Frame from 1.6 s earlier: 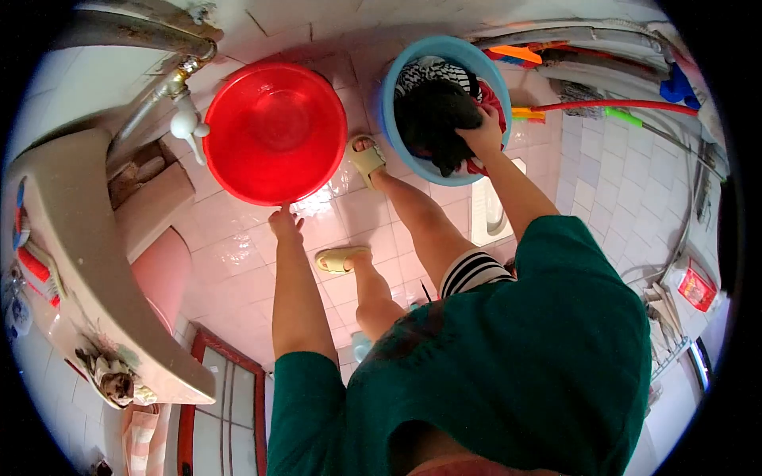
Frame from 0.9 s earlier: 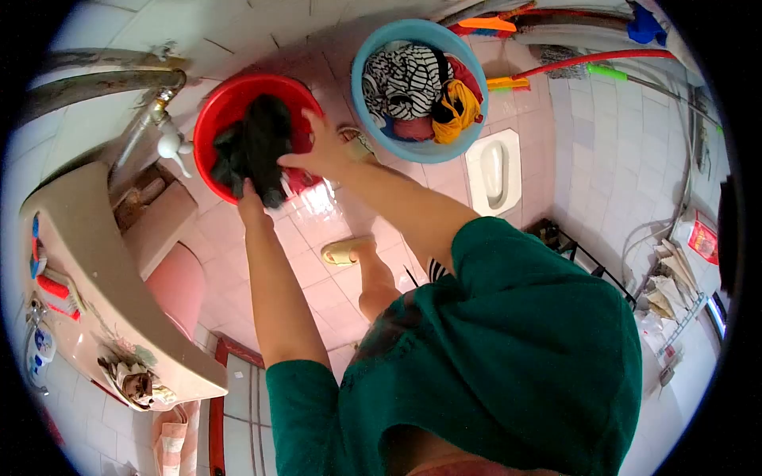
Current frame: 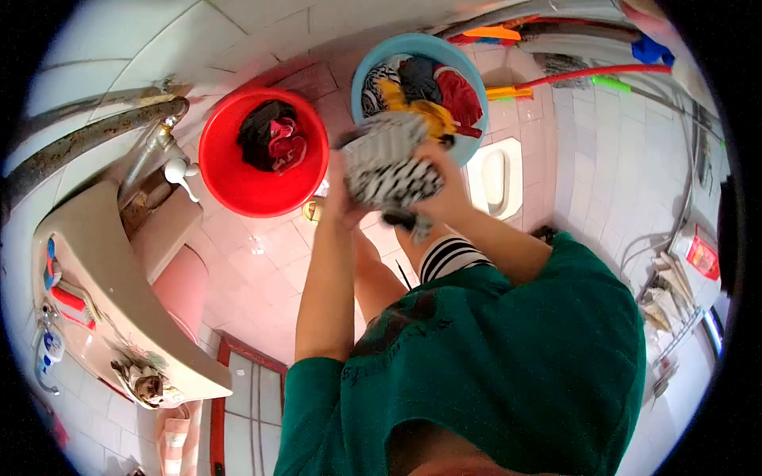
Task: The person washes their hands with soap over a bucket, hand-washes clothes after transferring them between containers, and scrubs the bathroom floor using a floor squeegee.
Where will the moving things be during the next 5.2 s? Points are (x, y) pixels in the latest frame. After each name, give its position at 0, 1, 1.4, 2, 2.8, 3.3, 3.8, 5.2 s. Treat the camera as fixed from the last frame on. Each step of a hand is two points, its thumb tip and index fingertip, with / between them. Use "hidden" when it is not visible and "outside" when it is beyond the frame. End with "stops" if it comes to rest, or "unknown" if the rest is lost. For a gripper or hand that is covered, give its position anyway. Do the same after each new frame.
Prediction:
black-and-white striped garment: (391, 164) (263, 130) (263, 130) hidden hidden hidden hidden hidden
yellow and striped clothes bundle: (421, 112) (352, 142) (305, 170) (269, 133) stops
small pink garment: (412, 140) (412, 140) (412, 140) (404, 130) (299, 138) (299, 138) hidden hidden
grey and white clothes bundle: (417, 77) (417, 77) (417, 77) (417, 77) (400, 95) (368, 177) (272, 144) hidden
red and pale patterned clothes bundle: (458, 98) (458, 98) (458, 98) (458, 98) (458, 98) (458, 98) (440, 94) (269, 157)
left hand: (327, 156)/(361, 154) (341, 136)/(352, 140) (266, 181)/(276, 166) (332, 169)/(336, 168) (314, 161)/(312, 160) (343, 158)/(364, 159) (273, 186)/(275, 187) (184, 154)/(213, 157)
right hand: (402, 199)/(411, 156) (396, 101)/(390, 96) (325, 187)/(335, 180) (408, 146)/(414, 115) (403, 77)/(401, 63) (400, 202)/(403, 194) (405, 107)/(417, 72) (386, 174)/(378, 180)

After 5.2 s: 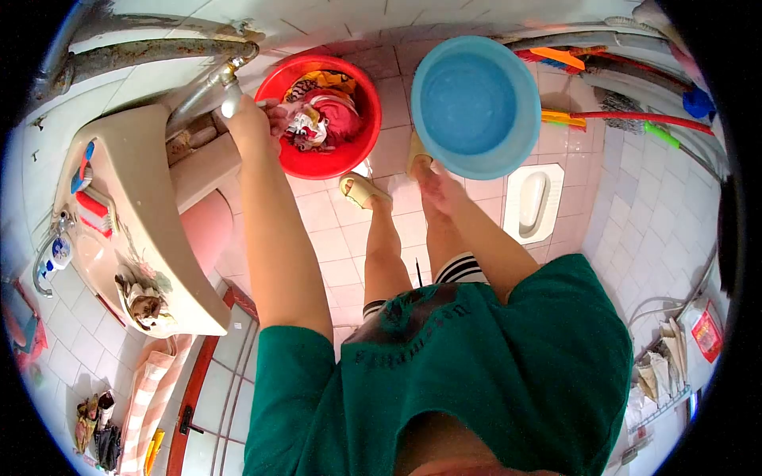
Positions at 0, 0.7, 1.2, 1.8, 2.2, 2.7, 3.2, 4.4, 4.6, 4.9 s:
light blue plastic basin: (475, 107) (457, 118) (297, 152) (316, 161) (278, 156) (323, 167) (288, 168) (286, 168) (289, 173) (263, 183)
left hand: (244, 94)/(271, 103) (271, 162)/(292, 169) (261, 216)/(262, 212) (281, 222)/(278, 219) (263, 233)/(255, 229) (285, 220)/(282, 218) (233, 221)/(233, 222) (220, 208)/(220, 210) (235, 219)/(231, 210) (247, 242)/(237, 235)
right hand: (431, 163)/(421, 167) (487, 188)/(485, 182) (367, 174)/(370, 166) (386, 165)/(388, 160) (353, 173)/(354, 167) (389, 167)/(393, 165) (364, 145)/(362, 138) (357, 147)/(353, 143) (350, 136)/(345, 131) (324, 154)/(320, 145)

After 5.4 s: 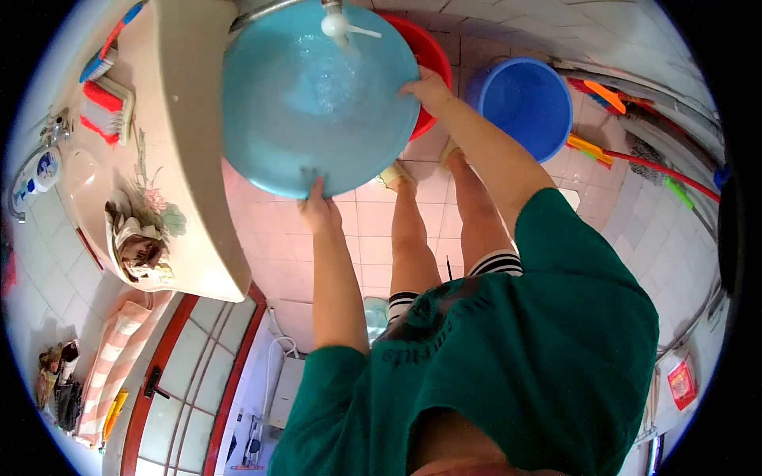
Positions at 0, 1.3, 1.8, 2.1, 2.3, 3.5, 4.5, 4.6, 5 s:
light blue plastic basin: (320, 99) (558, 167) (614, 210) (563, 147) (539, 118) (544, 115) stops
left hand: (317, 178)/(305, 168) (504, 182)/(497, 182) (552, 228)/(549, 232) (522, 167)/(513, 168) (497, 137)/(484, 135) (344, 54)/(362, 50) (314, 150)/(335, 151) (293, 150)/(325, 156) (374, 177)/(393, 186)
right hand: (400, 91)/(396, 76) (620, 186)/(624, 172) (640, 165)/(666, 154) (616, 200)/(620, 188) (563, 184)/(575, 177) (344, 50)/(343, 54) (555, 281)/(557, 276) (540, 317)/(541, 314) (595, 245)/(596, 242)

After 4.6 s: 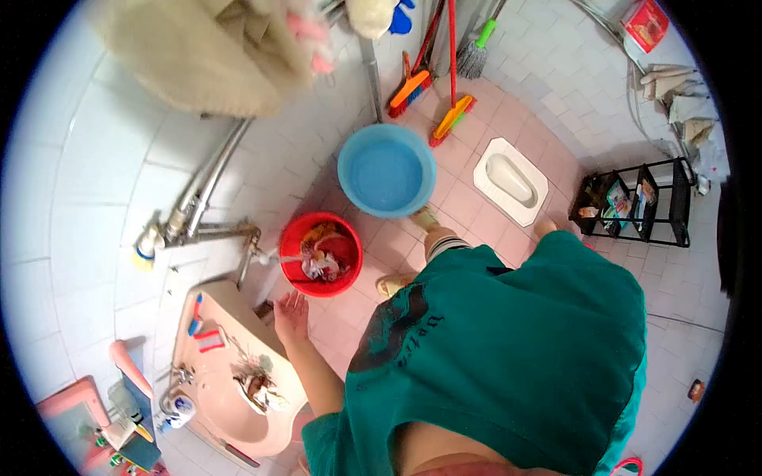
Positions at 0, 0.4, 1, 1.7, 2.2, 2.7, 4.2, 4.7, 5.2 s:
red-handled orange floor squeegee brush: (452, 119) (452, 119) (459, 106) (467, 115) (459, 110) (490, 92) (571, 158) (568, 187) (583, 174)
left hand: (276, 300)/(287, 295) (293, 286)/(304, 283) (375, 143)/(380, 146) (374, 140)/(378, 141) (432, 125)/(433, 131) (494, 93)/(492, 101) (604, 165)/(614, 170) (588, 147)/(585, 147) (570, 121)/(568, 126)
right hand: (534, 229)/(535, 227) (488, 157)/(493, 154) (456, 8)/outside (548, 123)/(551, 126) (549, 137)/(555, 140) (579, 121)/(582, 124) (622, 203)/(623, 207) (602, 234)/(603, 237) (600, 201)/(600, 207)

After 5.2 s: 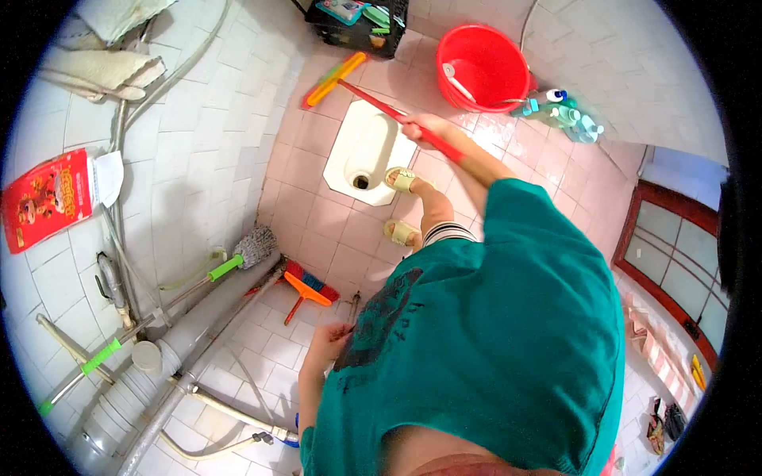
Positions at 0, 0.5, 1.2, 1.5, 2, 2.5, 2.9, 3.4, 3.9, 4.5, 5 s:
red-handled orange floor squeegee brush: (335, 79) (391, 117) (408, 82) (437, 71) (446, 73) (444, 90) (451, 99) (494, 90) (462, 18) (441, 15) (453, 24)
left hand: (353, 333)/(358, 327) (356, 345)/(358, 336) (360, 302)/(362, 298) (373, 289)/(375, 283) (348, 279)/(342, 263) (354, 259)/(348, 237) (451, 170)/(409, 96) (370, 47)/(381, 87) outside/(357, 4) outside outside/(323, 19)
right hand: (402, 124)/(414, 129) (461, 178)/(466, 179) (482, 135)/(491, 141) (515, 115)/(524, 120) (521, 96)/(528, 99) (524, 121)/(531, 125) (413, 80)/(415, 80) (416, 108)/(413, 108) (398, 57)/(394, 58) (361, 44)/(357, 45) (381, 79)/(378, 80)

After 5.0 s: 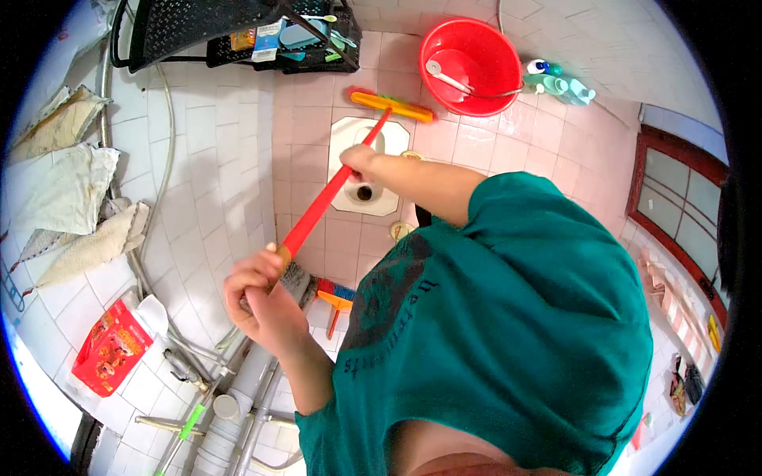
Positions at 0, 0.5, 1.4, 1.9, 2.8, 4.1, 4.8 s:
red-handled orange floor squeegee brush: (392, 106) (373, 140) (457, 254) (454, 258) (453, 256) (505, 237) (559, 206)
left hand: (234, 281)/(260, 282) (402, 290)/(427, 283) (398, 353)/(397, 350) (400, 351)/(405, 348) (412, 332)/(414, 328) (432, 298)/(431, 287) (513, 286)/(508, 275)
right hand: (341, 159)/(339, 163) (418, 165)/(423, 167) (510, 305)/(504, 304) (504, 306)/(498, 304) (497, 307)/(491, 303) (506, 316)/(508, 323) (540, 277)/(541, 287)

